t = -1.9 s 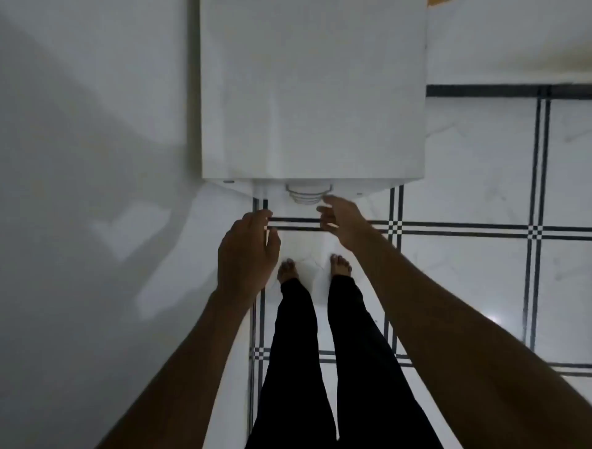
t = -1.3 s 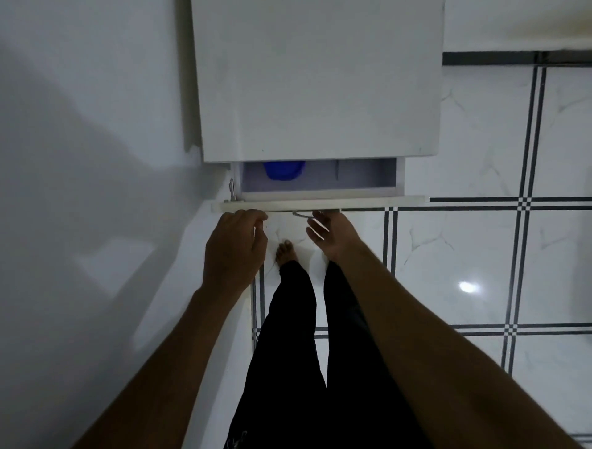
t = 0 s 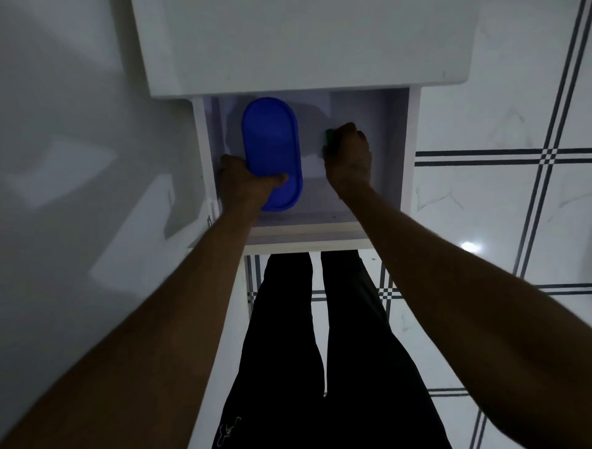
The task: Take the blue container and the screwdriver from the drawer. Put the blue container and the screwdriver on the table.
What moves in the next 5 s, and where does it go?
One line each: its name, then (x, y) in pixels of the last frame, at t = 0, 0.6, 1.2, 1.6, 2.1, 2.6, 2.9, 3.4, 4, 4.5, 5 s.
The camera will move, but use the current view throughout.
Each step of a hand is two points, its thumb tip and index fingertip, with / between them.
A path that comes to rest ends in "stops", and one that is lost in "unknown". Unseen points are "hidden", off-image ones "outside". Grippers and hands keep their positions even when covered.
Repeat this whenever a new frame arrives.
white drawer with metal handle: (310, 176) (315, 177) (308, 135) (291, 107) (291, 107) (291, 107) hidden hidden hidden hidden hidden
oval container with blue lid: (272, 154) (251, 194) (226, 192) (230, 207) (326, 192) outside outside outside outside outside outside
green-handled screwdriver: (330, 141) (344, 293) (337, 208) (368, 196) (474, 249) outside outside outside outside outside outside
left hand: (289, 177)/(252, 167) (248, 212)/(215, 197) (214, 214)/(191, 194) (217, 225)/(195, 203) (308, 204)/(281, 179) outside outside outside outside outside outside
right hand: (328, 144)/(338, 136) (331, 275)/(326, 258) (325, 201)/(329, 172) (354, 186)/(360, 155) (467, 227)/(471, 210) outside outside outside outside outside outside

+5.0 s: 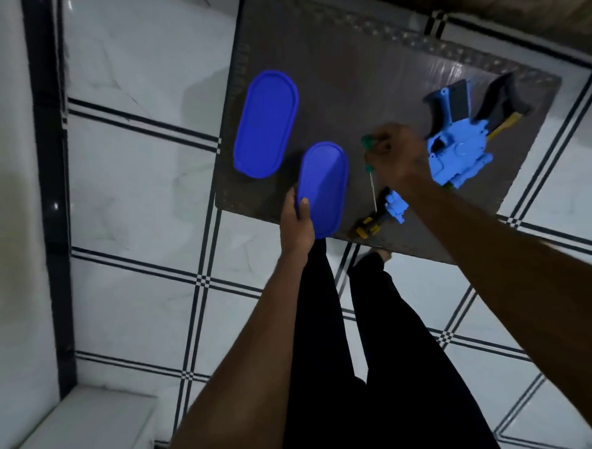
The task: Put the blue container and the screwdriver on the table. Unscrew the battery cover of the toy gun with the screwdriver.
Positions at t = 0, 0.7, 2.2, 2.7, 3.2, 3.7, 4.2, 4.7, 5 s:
oval container with blue lid: (323, 189) (316, 172) (312, 179) stops
green-handled screwdriver: (371, 170) (362, 147) (359, 157) stops
left hand: (304, 198)/(297, 185) (297, 185)/(284, 178) outside outside outside outside outside (504, 203)/(485, 217) (421, 180)/(409, 207)
right hand: (373, 152)/(372, 141) (366, 123)/(371, 115) outside outside outside outside/(587, 93) (498, 144)/(450, 168) (405, 199)/(383, 216) (383, 189)/(369, 208)

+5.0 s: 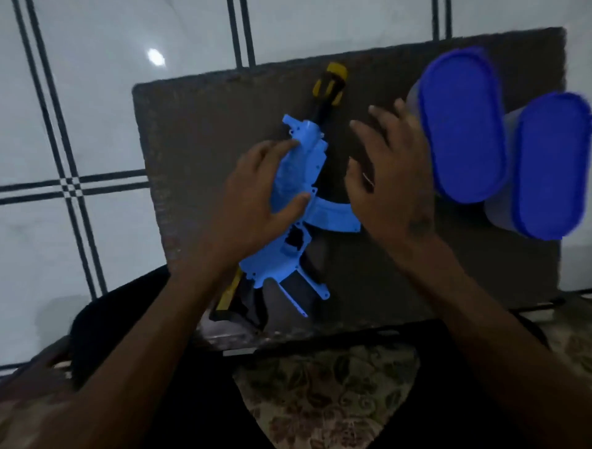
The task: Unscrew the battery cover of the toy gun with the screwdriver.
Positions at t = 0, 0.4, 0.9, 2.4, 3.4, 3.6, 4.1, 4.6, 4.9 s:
oval container with blue lid: (460, 126) (460, 126) (460, 126) (455, 138) (509, 273) stops
green-handled screwdriver: (368, 180) (368, 180) (368, 180) (368, 180) (368, 180) (381, 188) (401, 220) (377, 290) (372, 311)
left hand: (305, 192)/(293, 148) (302, 218)/(285, 156) (322, 289)/(310, 243) (293, 224)/(267, 183) (316, 246)/(288, 208) (314, 250)/(283, 208) (318, 279)/(264, 214) (324, 313)/(269, 236) (324, 311)/(269, 237)
right hand: (359, 157)/(361, 120) (347, 178)/(348, 152) (435, 302)/(448, 272) (434, 179)/(465, 135) (425, 270)/(440, 246) (390, 226)/(403, 199) (410, 258)/(420, 247) (386, 326)/(389, 318) (380, 344)/(379, 336)

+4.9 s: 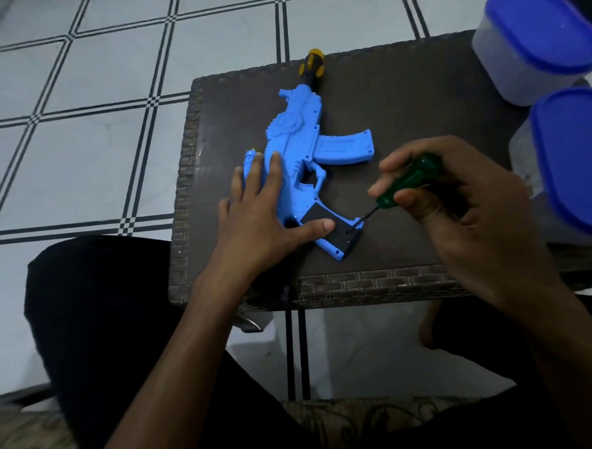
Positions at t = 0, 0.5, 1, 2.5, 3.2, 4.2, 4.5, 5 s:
green-handled screwdriver: (388, 198) (384, 205) (368, 207) (364, 207) stops
right hand: (394, 186)/(388, 164) (383, 192)/(402, 149) (358, 195)/(357, 181) (357, 185)/(359, 147) (367, 190)/(348, 164) (373, 189)/(355, 162) (358, 188)/(358, 147) (357, 187)/(361, 154)

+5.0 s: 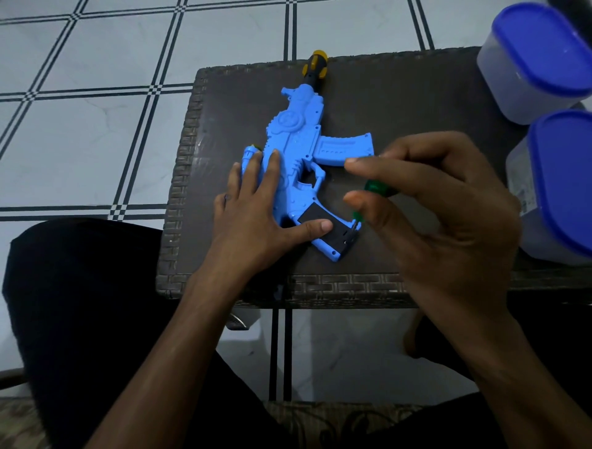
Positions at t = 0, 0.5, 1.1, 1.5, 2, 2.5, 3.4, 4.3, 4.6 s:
green-handled screwdriver: (361, 210) (357, 206) (368, 200) (361, 206) (364, 208) (357, 210) (361, 213) (360, 208) (364, 216)
right hand: (357, 186)/(364, 153) (359, 186)/(356, 156) (379, 175)/(377, 146) (372, 185)/(360, 165) (365, 190)/(364, 153) (362, 192)/(347, 160) (357, 195)/(355, 169) (373, 188)/(356, 173) (359, 196)/(364, 178)

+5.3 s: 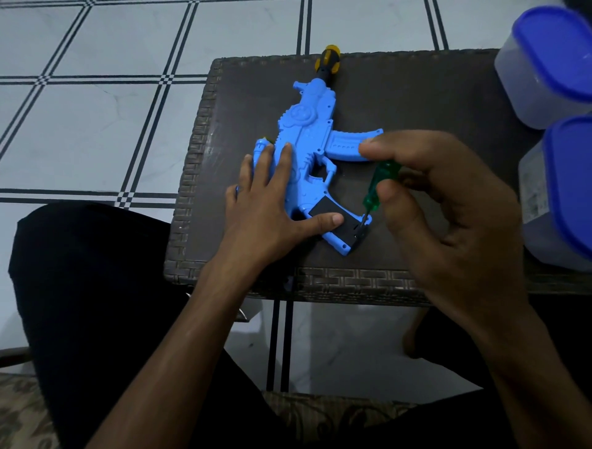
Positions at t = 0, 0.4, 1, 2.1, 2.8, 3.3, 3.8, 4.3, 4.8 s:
left hand: (342, 217)/(287, 142) (342, 217)/(287, 142) (340, 218)/(287, 143) (340, 218)/(288, 143) (344, 225)/(286, 148) (352, 239)/(287, 154) stops
right hand: (384, 181)/(370, 155) (387, 183)/(369, 150) (364, 193)/(365, 171) (387, 184)/(387, 151) (370, 187)/(370, 154) (370, 180)/(370, 149) (366, 183)/(373, 141) (368, 183)/(374, 146) (379, 179)/(379, 141)

